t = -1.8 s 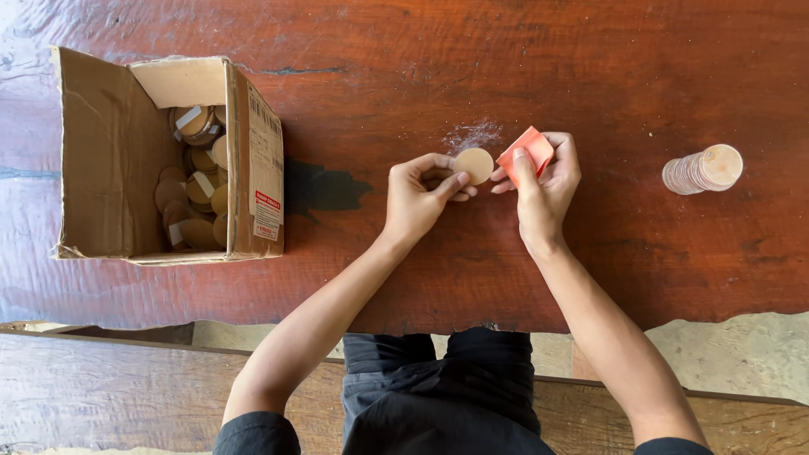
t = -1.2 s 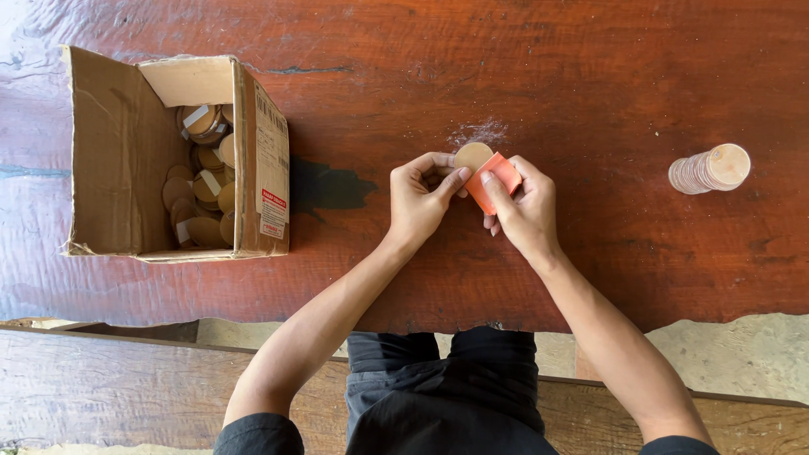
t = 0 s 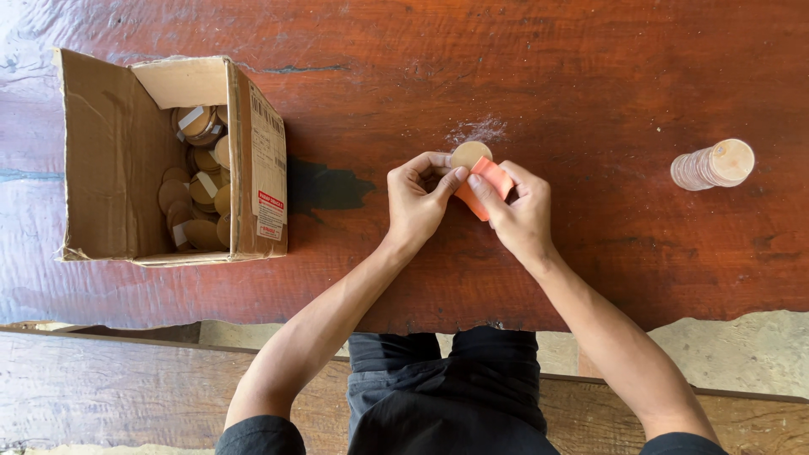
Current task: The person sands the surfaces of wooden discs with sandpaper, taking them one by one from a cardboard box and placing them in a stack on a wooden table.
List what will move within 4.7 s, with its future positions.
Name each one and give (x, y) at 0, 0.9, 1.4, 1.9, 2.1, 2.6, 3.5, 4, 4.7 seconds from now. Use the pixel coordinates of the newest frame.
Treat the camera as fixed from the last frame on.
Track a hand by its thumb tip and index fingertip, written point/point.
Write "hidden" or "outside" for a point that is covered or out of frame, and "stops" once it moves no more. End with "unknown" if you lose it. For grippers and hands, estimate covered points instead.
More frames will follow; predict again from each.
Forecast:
folded orange sandpaper: (485, 186) (482, 189) (496, 178) (502, 171) (480, 186) (483, 184) (487, 180) (496, 172) (488, 176)
right hand: (476, 173)/(488, 195) (472, 176)/(487, 200) (488, 165)/(497, 192) (496, 159)/(507, 187) (470, 175)/(489, 203) (474, 171)/(492, 199) (476, 170)/(494, 194) (486, 161)/(500, 183) (478, 168)/(494, 188)

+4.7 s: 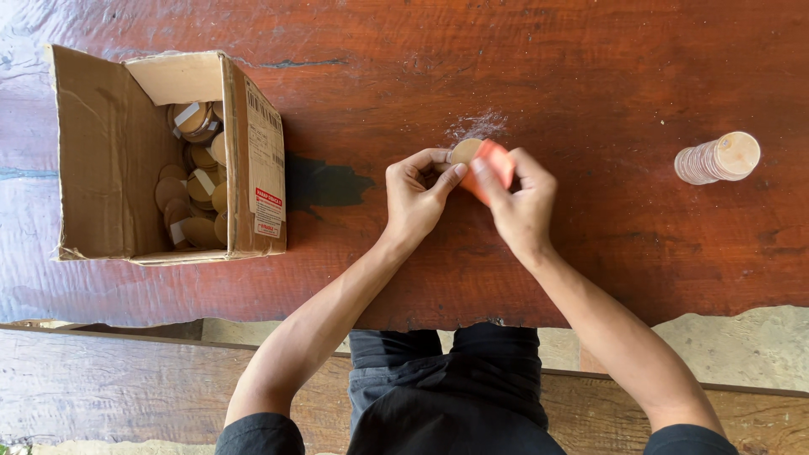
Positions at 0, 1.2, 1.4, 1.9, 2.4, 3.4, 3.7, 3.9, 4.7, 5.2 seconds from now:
folded orange sandpaper: (488, 171) (505, 156) (492, 165) (503, 156) (510, 153) (489, 164) (508, 154) (488, 166) stops
right hand: (478, 163)/(494, 183) (495, 149)/(512, 164) (481, 156)/(499, 168) (494, 147)/(510, 161) (502, 141)/(516, 161) (477, 155)/(498, 169) (498, 143)/(516, 164) (475, 157)/(496, 172) stops

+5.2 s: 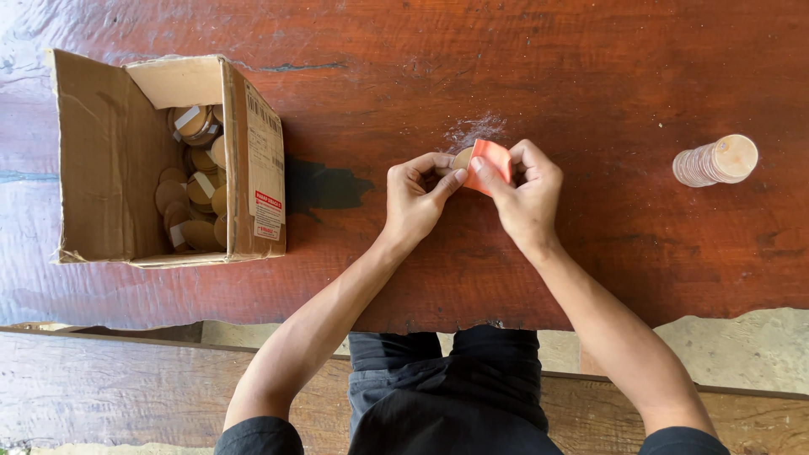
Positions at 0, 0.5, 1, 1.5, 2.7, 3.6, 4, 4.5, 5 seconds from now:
folded orange sandpaper: (488, 167) (499, 160) (505, 153) (507, 153) (505, 153) (511, 150) (505, 150) (499, 153) (481, 159)
round wooden disc: (464, 162) (471, 166) (474, 167) (474, 168) (475, 170) (476, 171) (476, 171) (475, 172) (473, 178)
right hand: (476, 158)/(499, 174) (484, 152)/(504, 168) (496, 145)/(516, 165) (498, 145)/(517, 164) (493, 145)/(512, 162) (499, 142)/(519, 159) (491, 145)/(511, 154) (487, 149)/(503, 154) (470, 162)/(485, 161)

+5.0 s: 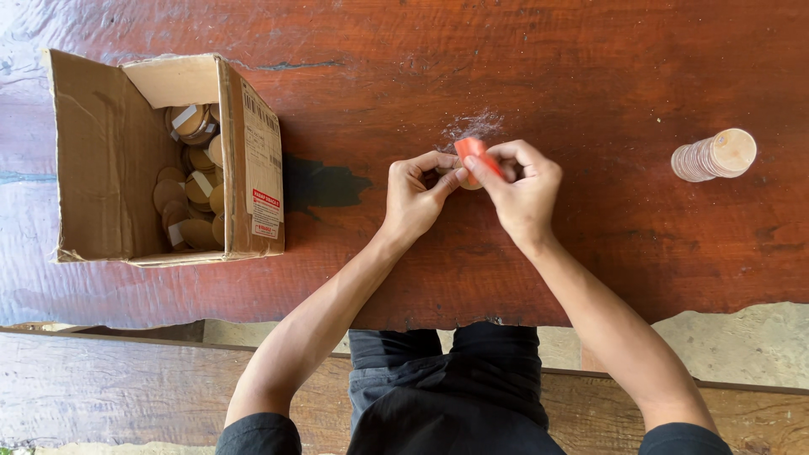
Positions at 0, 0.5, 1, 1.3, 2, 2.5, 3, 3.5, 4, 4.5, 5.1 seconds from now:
folded orange sandpaper: (479, 157) (480, 157) (490, 150) (475, 158) (483, 153) (472, 164) (476, 161) (484, 152) (479, 154) (475, 158) (502, 141)
right hand: (468, 159)/(483, 159) (470, 160)/(485, 158) (480, 148)/(494, 150) (466, 161)/(480, 157) (474, 155)/(486, 152) (460, 166)/(474, 162) (466, 161)/(478, 159) (476, 151)/(488, 149) (470, 157)/(484, 154) (466, 162)/(480, 158) (491, 141)/(503, 142)

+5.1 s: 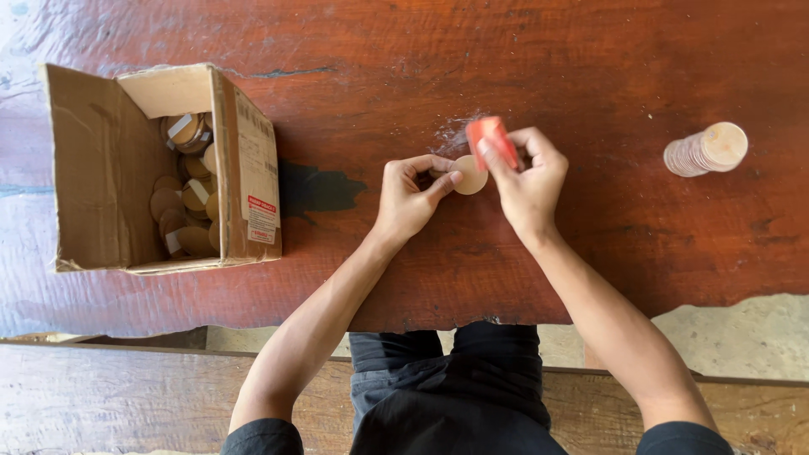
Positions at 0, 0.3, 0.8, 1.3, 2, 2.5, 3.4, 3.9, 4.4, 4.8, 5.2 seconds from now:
folded orange sandpaper: (493, 142) (506, 133) (496, 141) (495, 143) (489, 147) (491, 146) (489, 145) (489, 145) (506, 138) (509, 137) (518, 138)
round wooden disc: (469, 174) (476, 153) (745, 148) (731, 147) (723, 146) stops
round wooden disc: hidden hidden hidden hidden hidden hidden (186, 175) (177, 164) (148, 164) (392, 161) (469, 145)
left hand: (461, 173)/(462, 170) (466, 157)/(469, 152) (716, 140)/(700, 157) (713, 149)/(694, 145) (146, 195)/(170, 182) (212, 201)/(207, 216) (156, 182)/(178, 179) (180, 183)/(173, 175) (151, 161)/(113, 159) (382, 162)/(381, 153) (465, 151)/(462, 149)
right hand: (483, 142)/(494, 143) (500, 131)/(507, 139) (493, 138)/(502, 153) (494, 139)/(501, 155) (488, 142)/(498, 160) (492, 144)/(499, 158) (488, 141)/(497, 158) (488, 142)/(498, 158) (502, 134)/(511, 152) (504, 133)/(507, 133) (519, 132)/(518, 129)

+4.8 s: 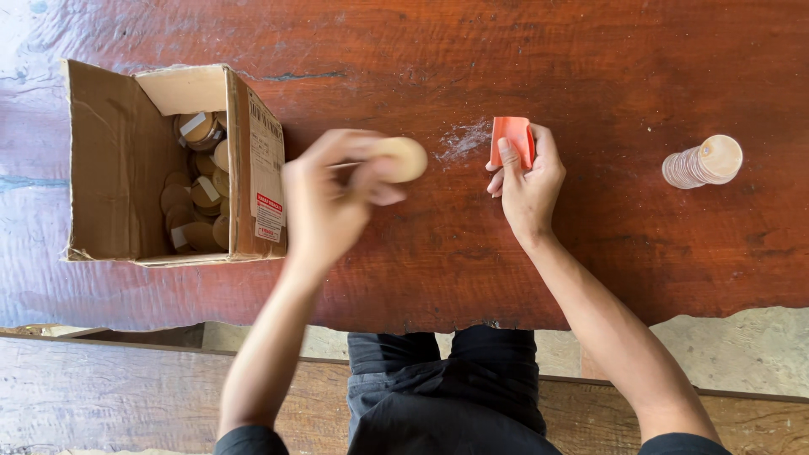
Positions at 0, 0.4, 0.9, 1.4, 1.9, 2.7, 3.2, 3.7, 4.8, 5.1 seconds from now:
folded orange sandpaper: (512, 142) (521, 143) (503, 158) (504, 158) (494, 162) (500, 161) (494, 166) (477, 177) (498, 160) (481, 175)
round wooden disc: (398, 159) (473, 149) (466, 149) stops
left hand: (389, 160)/(388, 152) (468, 154)/(465, 152) (463, 154)/(459, 155) (464, 157)/(459, 156) (462, 156)/(456, 156) (463, 159)/(457, 159) stops
right hand: (507, 138)/(510, 138) (521, 137)/(521, 134) (493, 154)/(508, 132) (498, 150)/(507, 170) (491, 154)/(496, 169) (499, 152)/(501, 174) (489, 159)/(500, 183) (470, 171)/(486, 194) (494, 152)/(502, 175) (475, 168)/(489, 190)

